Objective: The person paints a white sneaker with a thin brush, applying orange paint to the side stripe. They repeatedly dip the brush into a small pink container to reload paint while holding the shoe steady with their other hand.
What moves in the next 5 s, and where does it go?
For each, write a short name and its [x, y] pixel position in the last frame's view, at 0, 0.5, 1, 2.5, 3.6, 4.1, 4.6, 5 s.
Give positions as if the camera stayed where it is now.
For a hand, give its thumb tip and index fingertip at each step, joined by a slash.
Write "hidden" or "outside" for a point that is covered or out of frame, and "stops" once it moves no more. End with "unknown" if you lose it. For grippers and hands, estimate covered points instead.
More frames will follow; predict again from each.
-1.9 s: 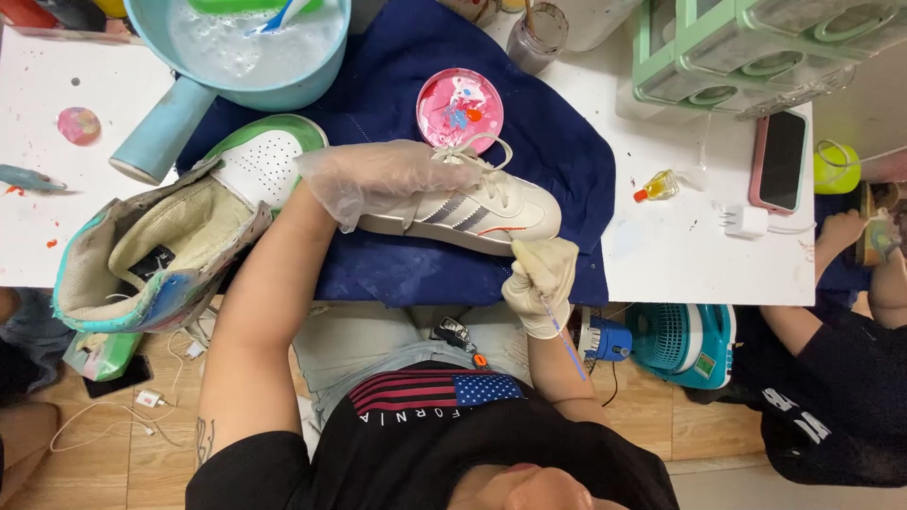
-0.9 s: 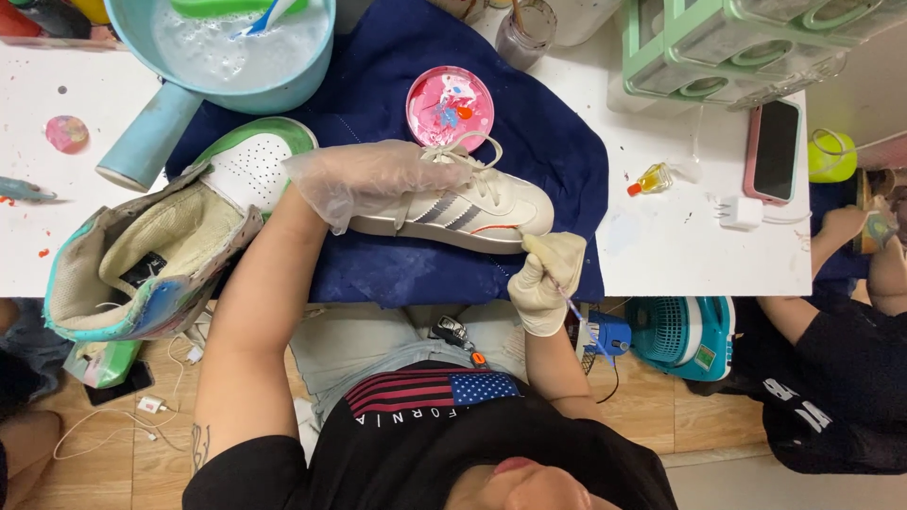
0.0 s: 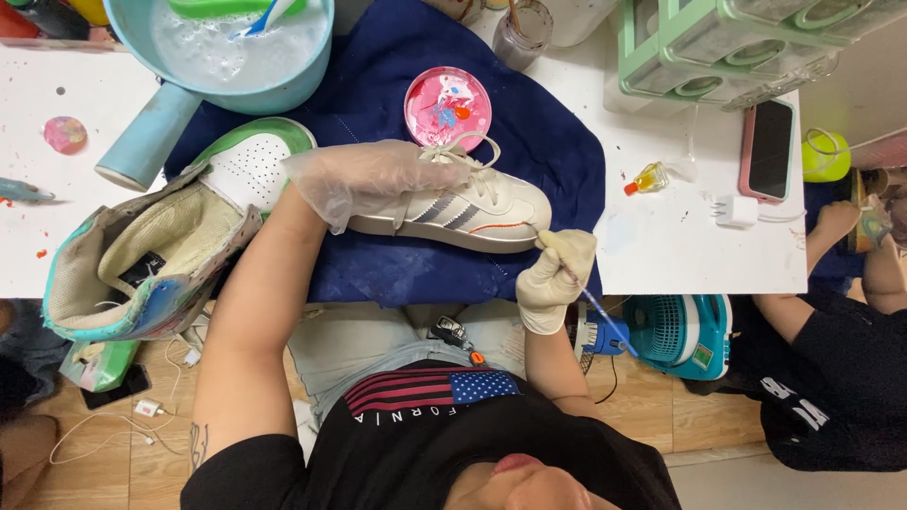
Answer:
thin blue paintbrush: [584, 292] [607, 92] [531, 114] [602, 264] [589, 277] [596, 280] [589, 279] [601, 279]
left hand: [498, 180]/[468, 191] [479, 201]/[481, 205] [480, 228]/[414, 236] [476, 196]/[418, 215] [471, 203]/[412, 197] [457, 207]/[422, 200] [447, 209]/[431, 208] [461, 211]/[418, 219]
right hand: [549, 249]/[544, 232] [560, 62]/[552, 55] [486, 105]/[487, 100] [556, 241]/[540, 234] [540, 246]/[531, 239] [547, 251]/[536, 240] [539, 248]/[529, 239] [551, 249]/[540, 237]

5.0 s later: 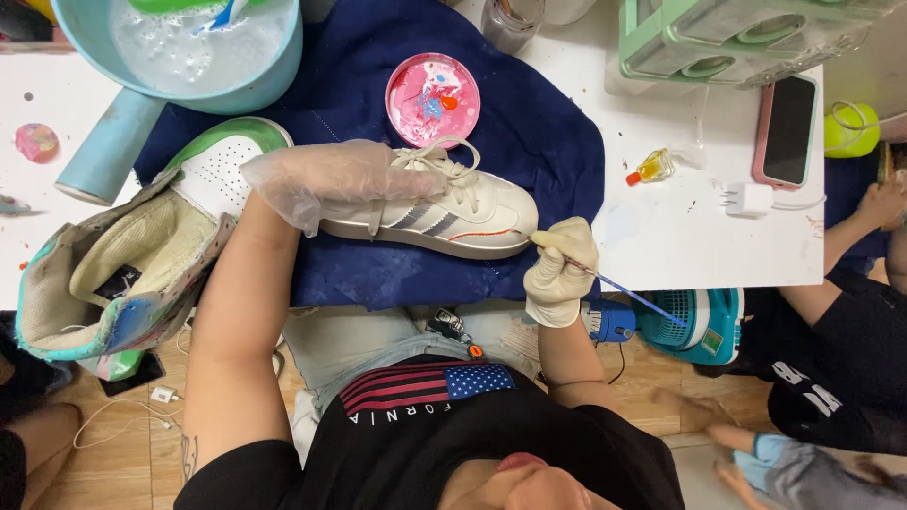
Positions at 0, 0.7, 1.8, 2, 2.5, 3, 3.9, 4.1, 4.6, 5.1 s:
thin blue paintbrush: [599, 278] [652, 204] [541, 75] [619, 188] [602, 267] [600, 267] [596, 272] [602, 271] [597, 268] [539, 319]
left hand: [447, 210]/[405, 217] [472, 212]/[409, 220] [454, 224]/[394, 234] [453, 203]/[400, 222] [446, 206]/[393, 215] [444, 211]/[393, 219] [455, 208]/[398, 217] [454, 213]/[399, 218] [461, 206]/[414, 218] [463, 196]/[419, 204]
right hand: [546, 246]/[536, 232] [582, 173]/[573, 182] [486, 74]/[490, 86] [580, 153]/[550, 181] [537, 244]/[527, 229] [539, 243]/[528, 230] [535, 248]/[523, 235] [541, 246]/[528, 232] [540, 244]/[528, 232] [507, 279]/[504, 257]

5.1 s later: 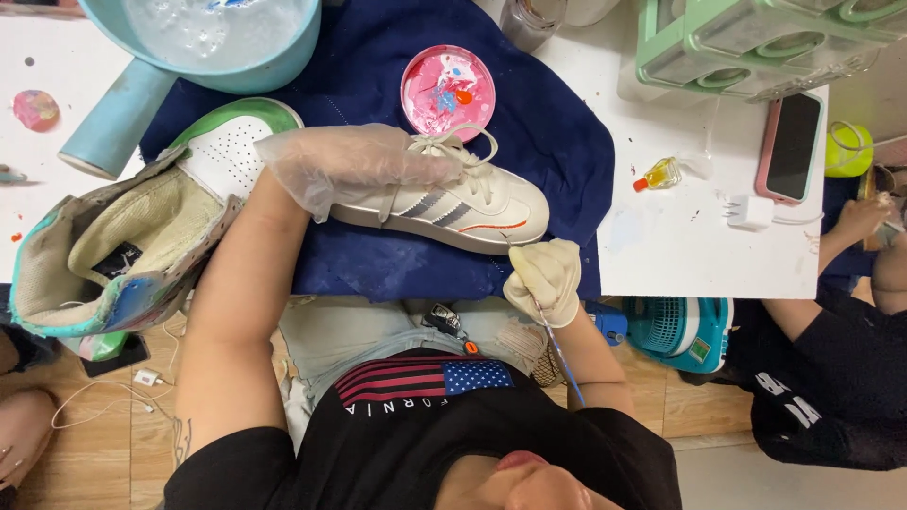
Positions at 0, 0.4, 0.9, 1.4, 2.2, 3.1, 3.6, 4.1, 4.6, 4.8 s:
thin blue paintbrush: [544, 320] [538, 311] [539, 309] [547, 305] [560, 307] [554, 306] [557, 308] [557, 306] [577, 307] [549, 303]
right hand: [514, 278]/[511, 256] [506, 269]/[504, 248] [505, 268]/[504, 248] [514, 262]/[511, 242] [526, 268]/[522, 244] [518, 268]/[515, 246] [518, 271]/[516, 248] [520, 264]/[517, 243] [536, 268]/[528, 243] [513, 263]/[511, 242]

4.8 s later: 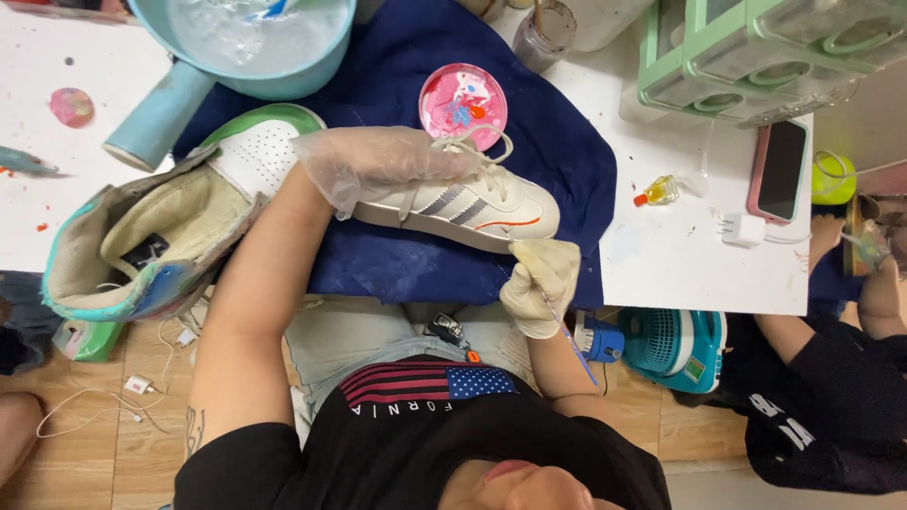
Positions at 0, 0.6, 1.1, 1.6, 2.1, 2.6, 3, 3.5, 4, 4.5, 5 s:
white sneaker with grey stripes: [455, 197] [468, 223] [473, 229] [476, 228] [476, 226] [479, 213] [478, 206] stops
thin blue paintbrush: [550, 306] [579, 81] [552, 90] [560, 90] [559, 88] [558, 81] [555, 83] [549, 86] [551, 89] stops
left hand: [495, 191]/[463, 200] [484, 167]/[459, 171] [494, 183]/[472, 184] [491, 192]/[473, 189] [491, 194]/[478, 190] [475, 155]/[462, 153] [473, 143]/[463, 140] [472, 154]/[466, 148] [469, 164]/[466, 155] [468, 170]/[467, 161] [466, 175]/[469, 164]
right hand: [517, 266]/[514, 247] [532, 80]/[532, 94] [507, 96]/[517, 98] [516, 94]/[524, 98] [516, 92]/[524, 96] [516, 85]/[522, 92] [509, 82]/[518, 89] stops

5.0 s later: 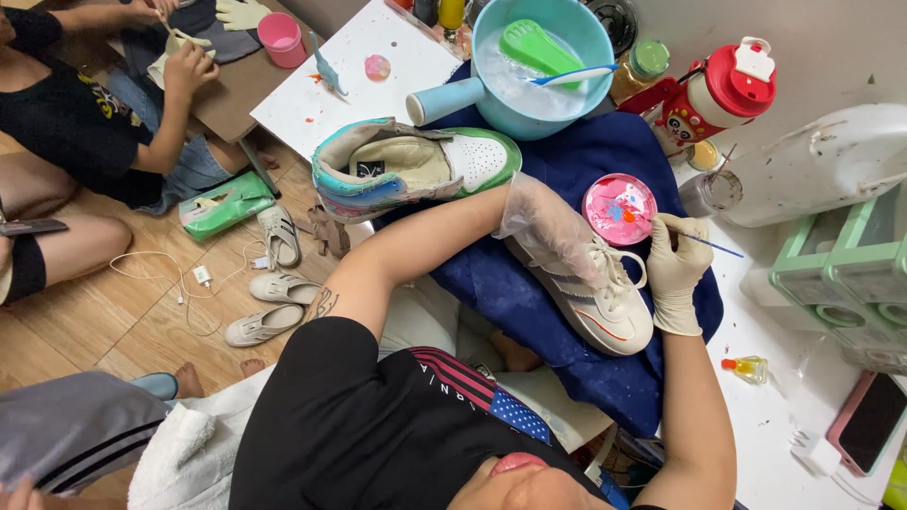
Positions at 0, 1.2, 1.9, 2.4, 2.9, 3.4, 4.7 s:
white sneaker with grey stripes: [585, 283] [583, 291] [593, 288] [603, 260] [599, 254] [595, 252] [588, 255]
thin blue paintbrush: [687, 237] [683, 235] [689, 242] [752, 271] [694, 365] [661, 363] [672, 369]
left hand: [592, 256]/[594, 251] [590, 309]/[578, 297] [630, 300]/[586, 286] [663, 252]/[636, 258] [664, 257]/[627, 259] [651, 254]/[615, 258] [644, 236]/[615, 238]
right hand: [652, 213]/[657, 218] [648, 219]/[652, 221] [653, 222]/[657, 223] [724, 232]/[716, 236] [652, 312]/[647, 304] [621, 313]/[623, 303] [640, 314]/[642, 306]

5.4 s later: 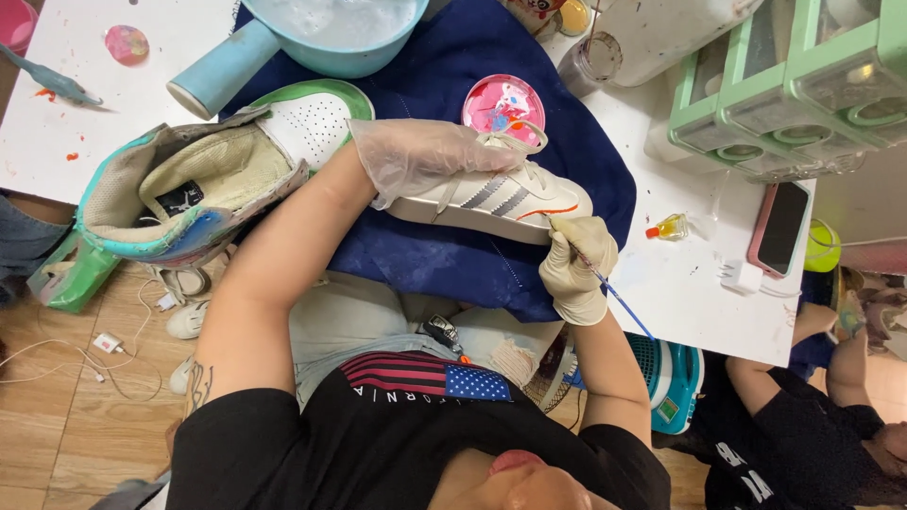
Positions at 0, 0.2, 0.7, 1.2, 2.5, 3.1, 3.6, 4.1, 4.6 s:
thin blue paintbrush: [598, 275] [611, 275] [601, 275] [594, 280] [604, 280] [615, 282] [588, 278] [581, 279] [665, 259]
left hand: [544, 163]/[517, 165] [550, 175]/[519, 181] [555, 175]/[526, 185] [548, 173]/[523, 188] [560, 180]/[524, 187] [561, 175]/[525, 187] [558, 183]/[525, 194] [559, 176]/[526, 188] [574, 233]/[533, 219]
right hand: [553, 232]/[557, 221] [566, 231]/[567, 219] [556, 230]/[559, 217] [552, 233]/[555, 220] [568, 229]/[566, 221] [582, 230]/[581, 221] [545, 238]/[538, 227] [540, 236]/[535, 224] [628, 204]/[629, 191]

